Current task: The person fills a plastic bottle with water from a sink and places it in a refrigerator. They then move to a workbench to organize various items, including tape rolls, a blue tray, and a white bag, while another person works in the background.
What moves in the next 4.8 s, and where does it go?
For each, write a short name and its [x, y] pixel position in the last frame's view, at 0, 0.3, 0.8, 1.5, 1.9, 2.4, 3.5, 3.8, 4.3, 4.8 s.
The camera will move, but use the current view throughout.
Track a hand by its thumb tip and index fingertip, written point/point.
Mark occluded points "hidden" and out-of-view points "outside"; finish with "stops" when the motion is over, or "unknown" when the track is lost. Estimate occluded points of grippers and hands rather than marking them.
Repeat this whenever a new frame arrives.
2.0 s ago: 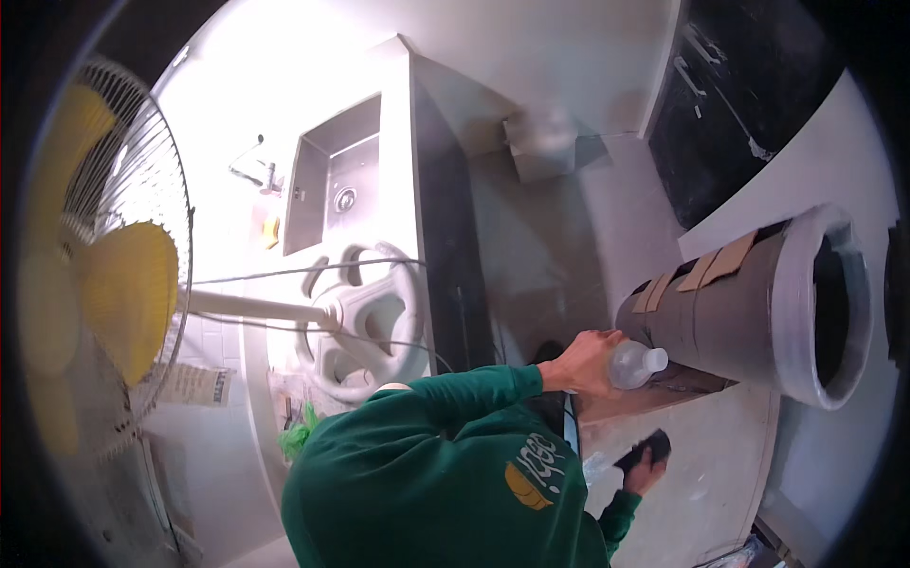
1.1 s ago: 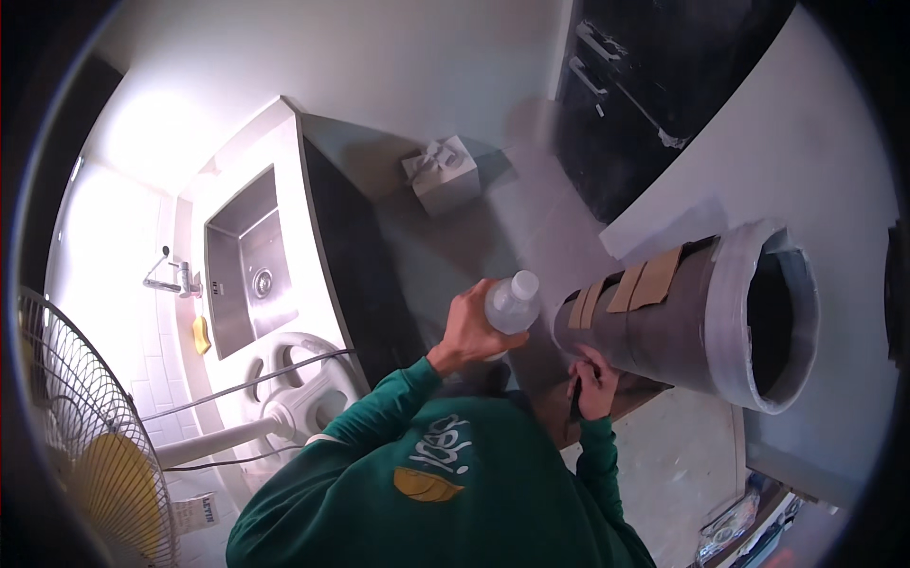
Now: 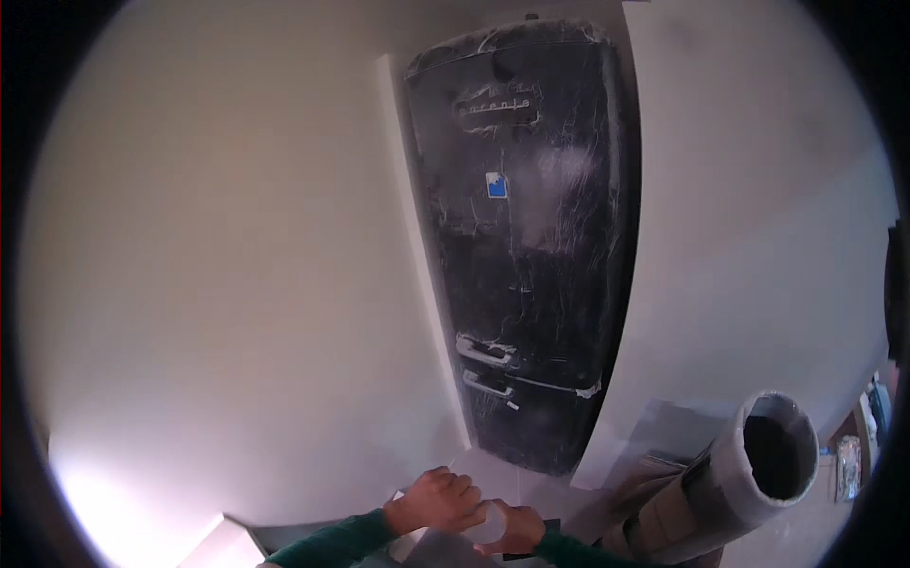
clear plastic bottle: [486, 523] [480, 498] [519, 483] [580, 485] [591, 473] [579, 456] [550, 473] [615, 446] [667, 398] [686, 366]
black phone: hidden hidden [510, 533] [570, 540] [564, 528] [555, 510] hidden hidden hidden hidden
left hand: [484, 507]/[468, 502] [483, 472]/[475, 469] [497, 468]/[511, 456] [571, 472]/[598, 458] [585, 444]/[608, 453] [585, 410]/[594, 403] [466, 472]/[465, 471] [456, 482]/[468, 476] [483, 480]/[491, 477] [503, 482]/[509, 479]
right hand: [479, 548]/[488, 505] [467, 517]/[491, 473] [493, 503]/[538, 484] [557, 507]/[607, 484] [562, 491]/[613, 468] [547, 472]/[607, 457] [558, 472]/[603, 444] [641, 438]/[684, 406] [706, 381]/[741, 332] [737, 345]/[755, 288]

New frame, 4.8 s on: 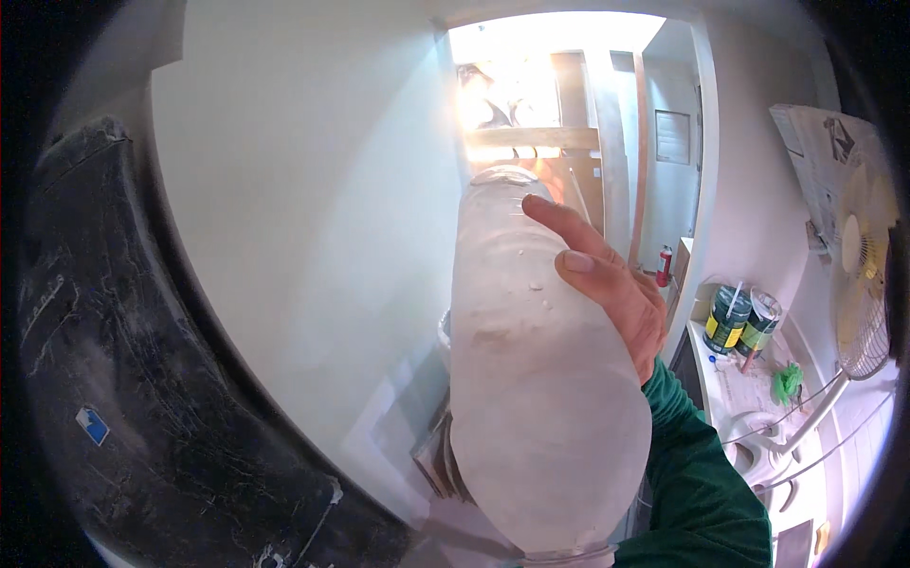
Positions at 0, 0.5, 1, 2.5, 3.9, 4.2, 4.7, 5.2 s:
clear plastic bottle: [540, 355] [550, 356] [553, 363] [559, 416] [672, 431] [707, 455] [736, 498] [717, 519]
black phone: hidden hidden hidden hidden [677, 493] [714, 517] [721, 562] outside
left hand: outside outside outside outside [504, 496]/[511, 498] [686, 458]/[686, 436] [741, 513]/[745, 486] [707, 538]/[727, 508]
right hand: [534, 301]/[551, 246] [549, 283]/[562, 238] [556, 280]/[570, 233] [565, 304]/[594, 252] [652, 463]/[678, 413] [694, 489]/[715, 444] [711, 526]/[743, 497] [684, 545]/[721, 528]

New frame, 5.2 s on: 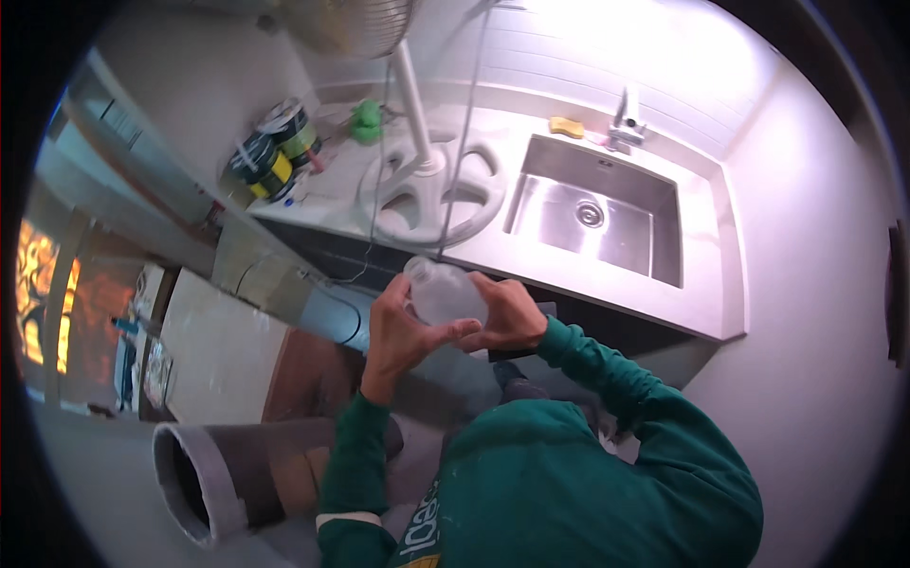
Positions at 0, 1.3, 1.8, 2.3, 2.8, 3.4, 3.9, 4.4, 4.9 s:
clear plastic bottle: [446, 295] [587, 157] [602, 169] [608, 174] [605, 174] [584, 169] [539, 199] [410, 351] [331, 460]
black phone: [520, 344] [639, 153] [653, 159] [652, 159] [650, 162] [663, 206] [592, 237] [491, 357] [432, 399]
left hand: [466, 322]/[438, 282] [601, 167]/[582, 146] [608, 177]/[595, 160] [615, 182]/[601, 167] [615, 184]/[597, 168] [599, 178]/[574, 158] [560, 204]/[521, 188] [432, 349]/[384, 342] [347, 458]/[304, 464]
right hand: [464, 342]/[465, 285] [638, 127]/[641, 131] [648, 135]/[649, 139] [648, 136]/[648, 140] [645, 138]/[646, 140] [638, 178]/[638, 160] [542, 225]/[541, 180] [436, 384]/[391, 328] [362, 467]/[305, 438]

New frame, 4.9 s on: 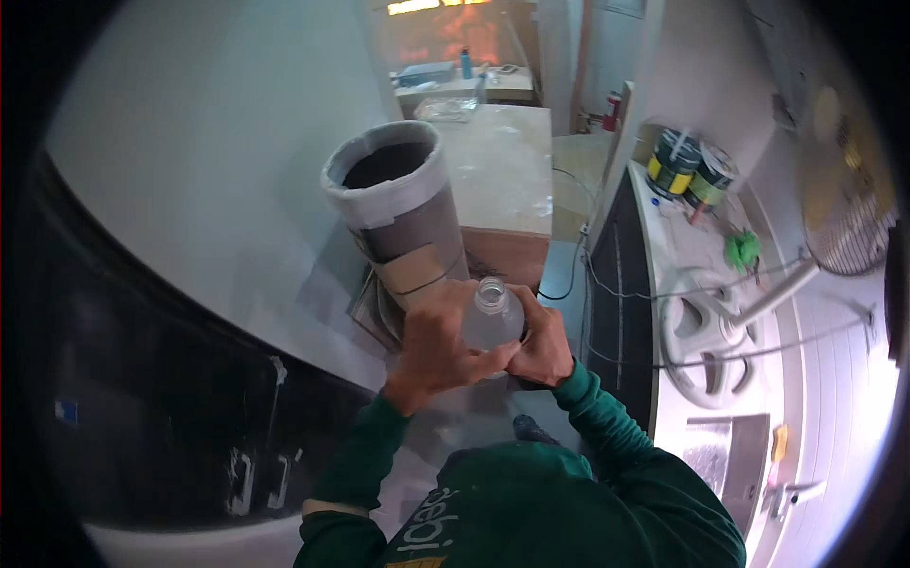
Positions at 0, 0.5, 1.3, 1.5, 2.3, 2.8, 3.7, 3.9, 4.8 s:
clear plastic bottle: [493, 321] [479, 317] [463, 345] [463, 347] [431, 381] [363, 477] [320, 550] [335, 560] outside
white bottle cap: hidden hidden [439, 323] [447, 327] [397, 378] [357, 472] [321, 561] outside outside
black phone: [564, 401] [517, 359] [522, 368] [522, 368] [490, 386] [409, 460] [308, 490] [314, 497] [323, 460]
left hand: [509, 339]/[489, 296] [472, 293]/[469, 267] [455, 322]/[433, 319] [456, 329]/[443, 322] [412, 382]/[383, 371] [339, 510]/[318, 491] [318, 558]/[308, 563] [331, 566]/outside outside
right hand: [486, 349]/[503, 290] [467, 351]/[464, 289] [472, 370]/[459, 316] [470, 372]/[456, 317] [439, 403]/[410, 355] [384, 492]/[336, 463] [342, 545]/[310, 540] [358, 550]/[327, 553] [298, 463]/[299, 456]

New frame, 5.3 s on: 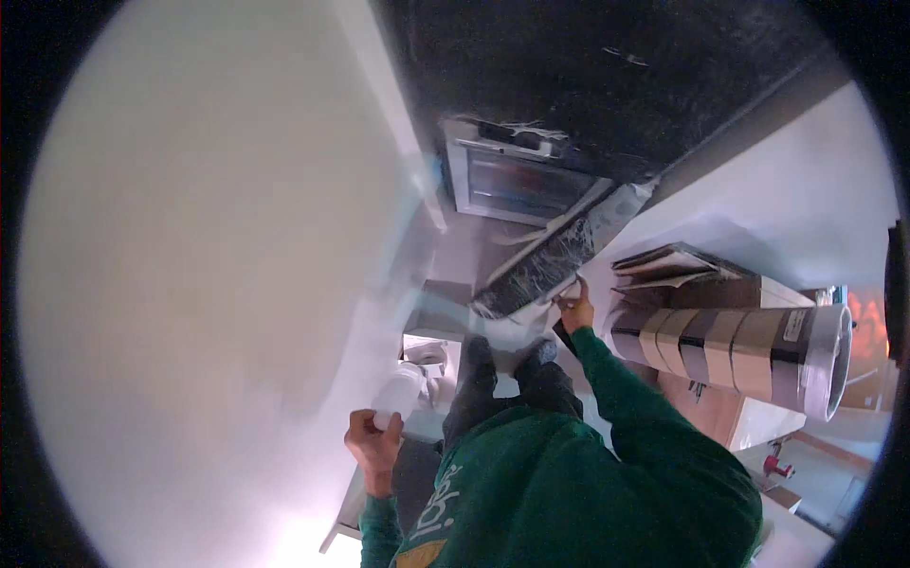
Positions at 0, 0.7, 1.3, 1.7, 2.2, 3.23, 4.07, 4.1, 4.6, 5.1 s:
clear plastic bottle: [397, 393] [523, 328] [563, 315] [518, 329] [512, 369] [493, 378] [505, 323] [507, 312] [506, 255] [509, 209]
white bottle cap: [382, 420] hidden hidden hidden [493, 386] [474, 400] hidden hidden hidden hidden
black phone: [566, 335] [629, 383] [551, 369] hidden hidden hidden [504, 361] [506, 352] [491, 298] [471, 355]
black lower refrigerator door: [557, 256] [615, 299] [639, 279] stops
clear plastic freezer drawer: [509, 203] [509, 203] [509, 203] [509, 203] [509, 203] [524, 201] [545, 211] stops
left hand: [397, 417]/[379, 418] [512, 338]/[498, 328] [554, 342]/[562, 325] [521, 225]/[523, 230] [502, 174]/[504, 179] [491, 201]/[491, 200] [495, 275]/[493, 282] [498, 276]/[496, 283] [501, 262]/[501, 268] [491, 218]/[490, 210]
right hand: [557, 296]/[567, 290] [636, 350]/[641, 343] [571, 322]/[552, 319] [512, 339]/[511, 330] [514, 370]/[502, 373] [492, 383]/[484, 385] [498, 336]/[503, 329] [501, 325]/[503, 319] [491, 267]/[498, 263] [448, 318]/[456, 314]

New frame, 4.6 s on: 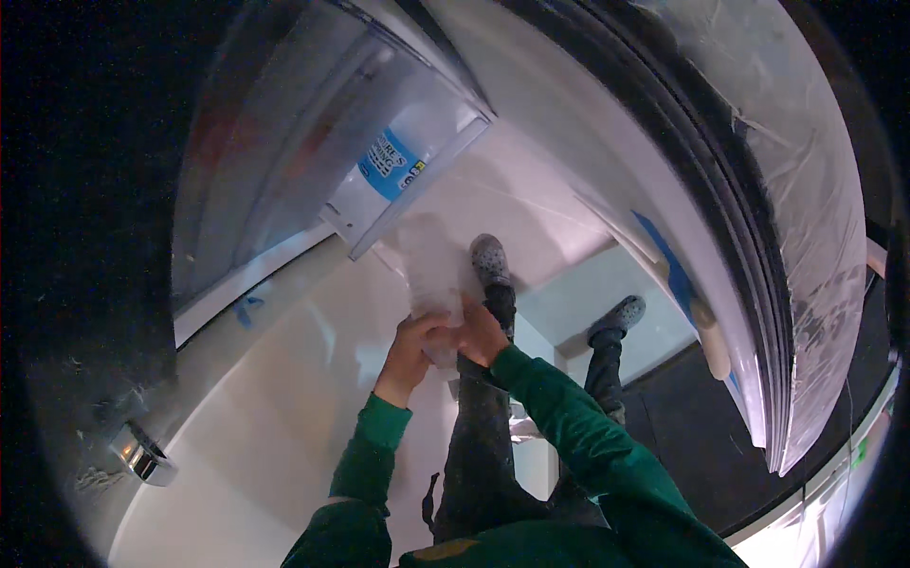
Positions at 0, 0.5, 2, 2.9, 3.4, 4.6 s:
clear plastic bottle: [432, 284] [383, 179] hidden hidden hidden hidden
black phone: [476, 368] [526, 424] [514, 411] [508, 404] [596, 462] [739, 448]
black lower refrigerator door: [718, 185] [718, 185] [718, 185] [718, 185] [718, 185] [657, 248]
left hand: [433, 319]/[445, 315] [378, 220]/[367, 210] [365, 172]/[361, 167] [361, 183]/[360, 172] [676, 447]/[689, 406] [708, 466]/[738, 436]
right hand: [432, 332]/[439, 296] [460, 418]/[469, 383] [458, 407]/[464, 380] [451, 400]/[458, 374] [568, 439]/[574, 416] [741, 421]/[741, 404]

